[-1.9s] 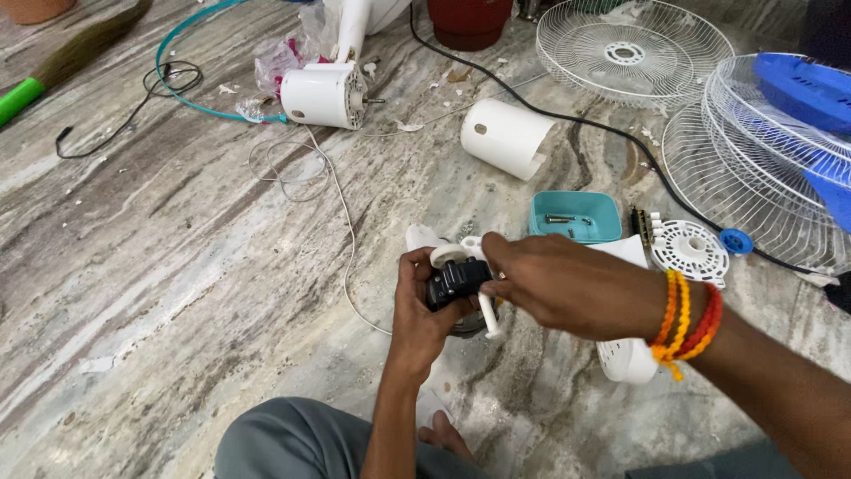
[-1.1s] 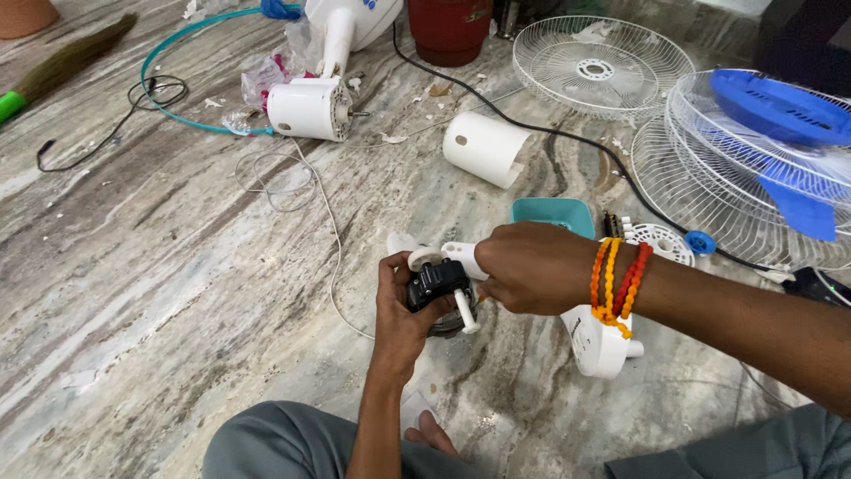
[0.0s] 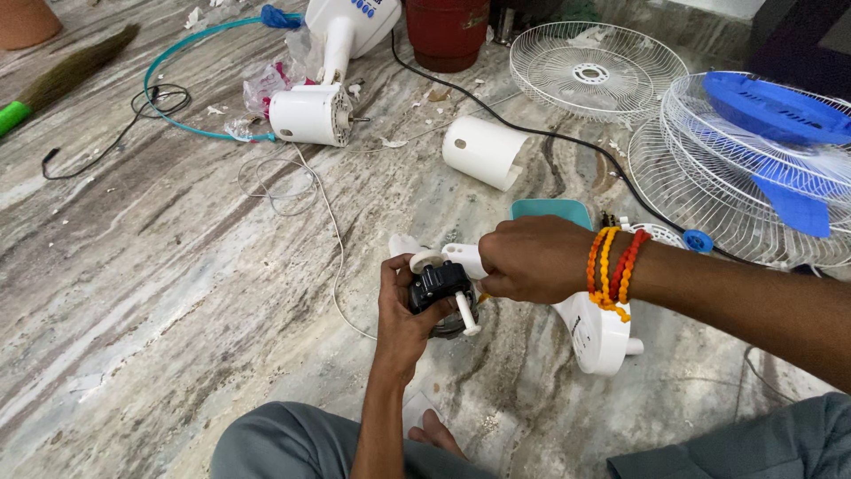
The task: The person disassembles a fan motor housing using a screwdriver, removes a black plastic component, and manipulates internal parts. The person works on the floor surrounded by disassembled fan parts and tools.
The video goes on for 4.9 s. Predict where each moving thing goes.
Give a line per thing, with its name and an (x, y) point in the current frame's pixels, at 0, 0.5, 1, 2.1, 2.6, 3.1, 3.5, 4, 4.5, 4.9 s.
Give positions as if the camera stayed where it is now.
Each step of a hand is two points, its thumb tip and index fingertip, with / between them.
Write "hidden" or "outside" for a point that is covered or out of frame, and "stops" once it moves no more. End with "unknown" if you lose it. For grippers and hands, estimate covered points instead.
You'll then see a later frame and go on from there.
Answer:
right hand: (486, 291)/(520, 285) (490, 293)/(527, 284) (496, 299)/(514, 291) (486, 291)/(488, 285) (497, 294)/(492, 292) (476, 289)/(489, 298) (496, 297)/(495, 294) (490, 295)/(487, 291) (486, 296)/(491, 303) (471, 289)/(481, 301)

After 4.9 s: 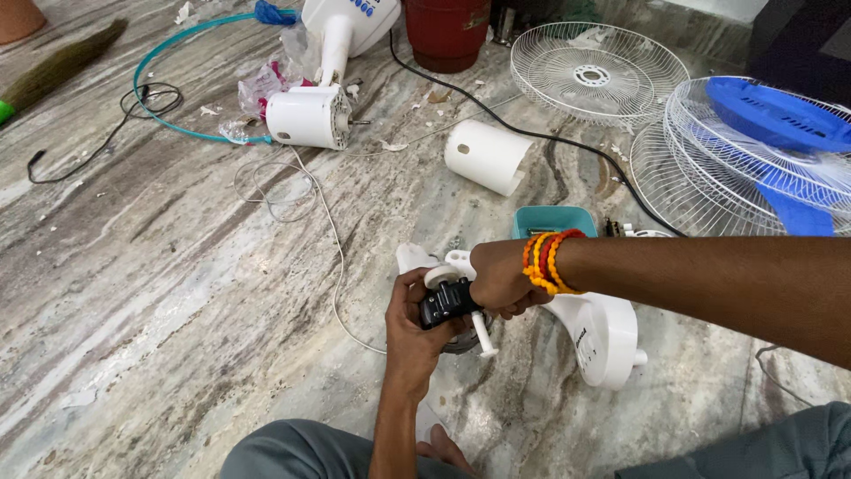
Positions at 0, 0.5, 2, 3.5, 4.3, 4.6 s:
right hand: (483, 300)/(493, 312) (472, 314)/(500, 312) (501, 318)/(512, 323) (500, 324)/(492, 313) (504, 320)/(502, 309) (506, 317)/(497, 315)

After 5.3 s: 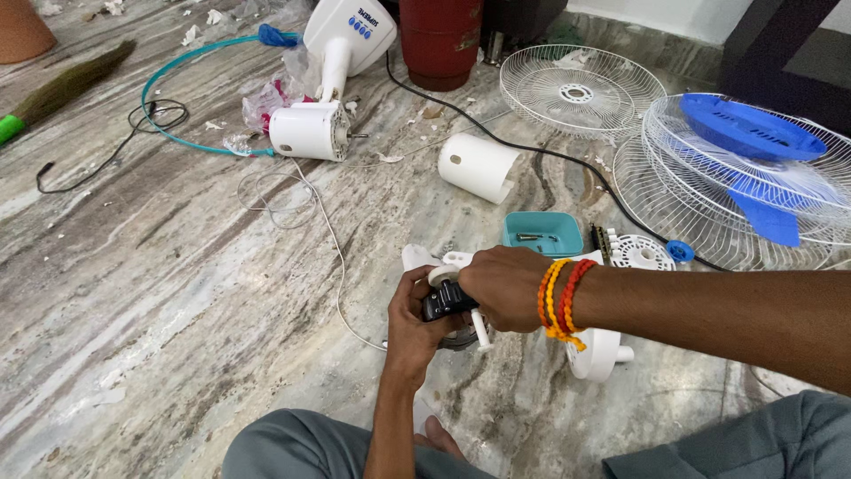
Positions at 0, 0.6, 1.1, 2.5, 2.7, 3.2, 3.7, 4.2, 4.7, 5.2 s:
right hand: (491, 311)/(494, 307) (498, 319)/(516, 311) (490, 312)/(503, 299) (496, 307)/(507, 302) (499, 303)/(500, 300) (491, 304)/(504, 298) (489, 306)/(506, 296) (494, 307)/(491, 301) (496, 308)/(502, 296) (491, 301)/(503, 293)

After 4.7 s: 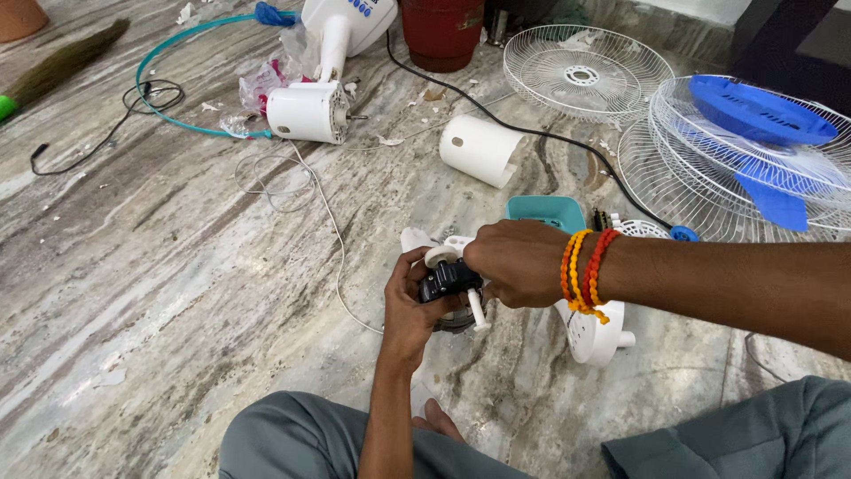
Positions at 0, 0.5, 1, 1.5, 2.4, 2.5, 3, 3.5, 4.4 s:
right hand: (496, 295)/(502, 283) (491, 289)/(503, 280) (482, 292)/(505, 281) (493, 286)/(492, 281) (486, 298)/(507, 282) (491, 278)/(512, 277) (489, 290)/(493, 280) (490, 290)/(491, 279) (484, 288)/(475, 278)

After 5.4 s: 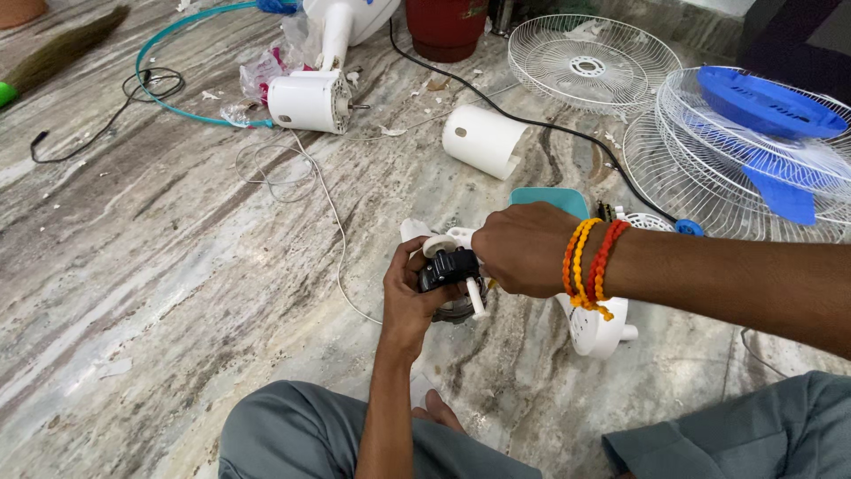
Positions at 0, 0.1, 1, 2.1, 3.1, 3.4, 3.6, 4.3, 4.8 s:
right hand: (495, 278)/(512, 268) (498, 276)/(509, 266) (481, 275)/(511, 272) (482, 296)/(521, 276) (483, 292)/(506, 273) (498, 273)/(500, 264) (481, 291)/(507, 272) (503, 277)/(504, 267) (500, 275)/(497, 263)

